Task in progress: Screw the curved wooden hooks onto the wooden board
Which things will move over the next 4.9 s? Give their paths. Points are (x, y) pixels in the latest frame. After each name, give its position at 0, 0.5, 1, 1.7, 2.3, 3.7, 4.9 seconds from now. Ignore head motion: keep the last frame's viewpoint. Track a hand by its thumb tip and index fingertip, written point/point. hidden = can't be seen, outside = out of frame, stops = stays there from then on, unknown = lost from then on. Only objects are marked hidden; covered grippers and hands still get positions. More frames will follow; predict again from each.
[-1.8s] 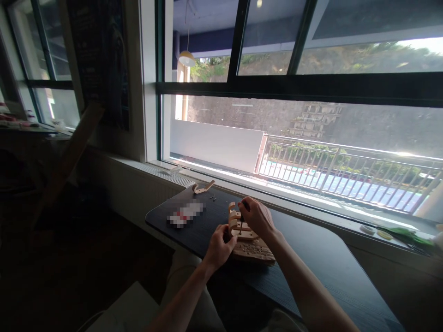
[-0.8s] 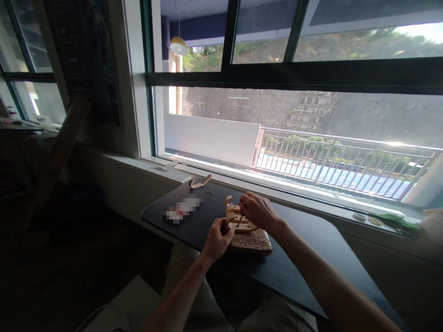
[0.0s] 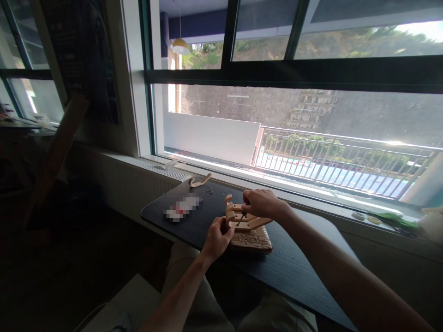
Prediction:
small black-handled screwdriver: (244, 213) (245, 205) (254, 193) (254, 191) (256, 190) stops
curved wooden hook: (244, 226) (248, 220) (256, 205) stops
left hand: (232, 227)/(232, 221) (237, 221)/(237, 215) (249, 206)/(246, 203) (248, 205)/(248, 202) (247, 206)/(246, 201) (259, 187)/(261, 183) (262, 185)/(263, 181)
right hand: (242, 207)/(245, 203) (245, 203)/(244, 200) (251, 181)/(254, 186) (251, 183)/(254, 187) (254, 182)/(258, 189) (272, 204)/(268, 207) (273, 204)/(269, 207)

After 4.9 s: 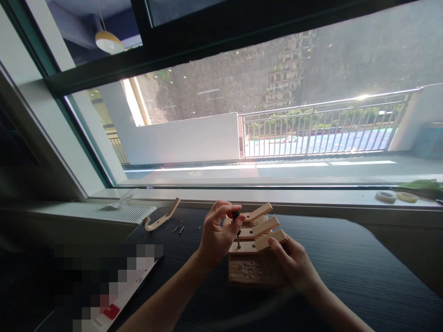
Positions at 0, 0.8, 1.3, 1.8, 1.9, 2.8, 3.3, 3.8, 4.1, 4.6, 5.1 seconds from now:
right hand: (270, 240)/(267, 242) (270, 240)/(266, 241) (272, 237)/(269, 230) (274, 241)/(271, 248) (272, 242)/(271, 249) (271, 245)/(262, 237) (270, 246)/(261, 238) (269, 246)/(263, 239) stops

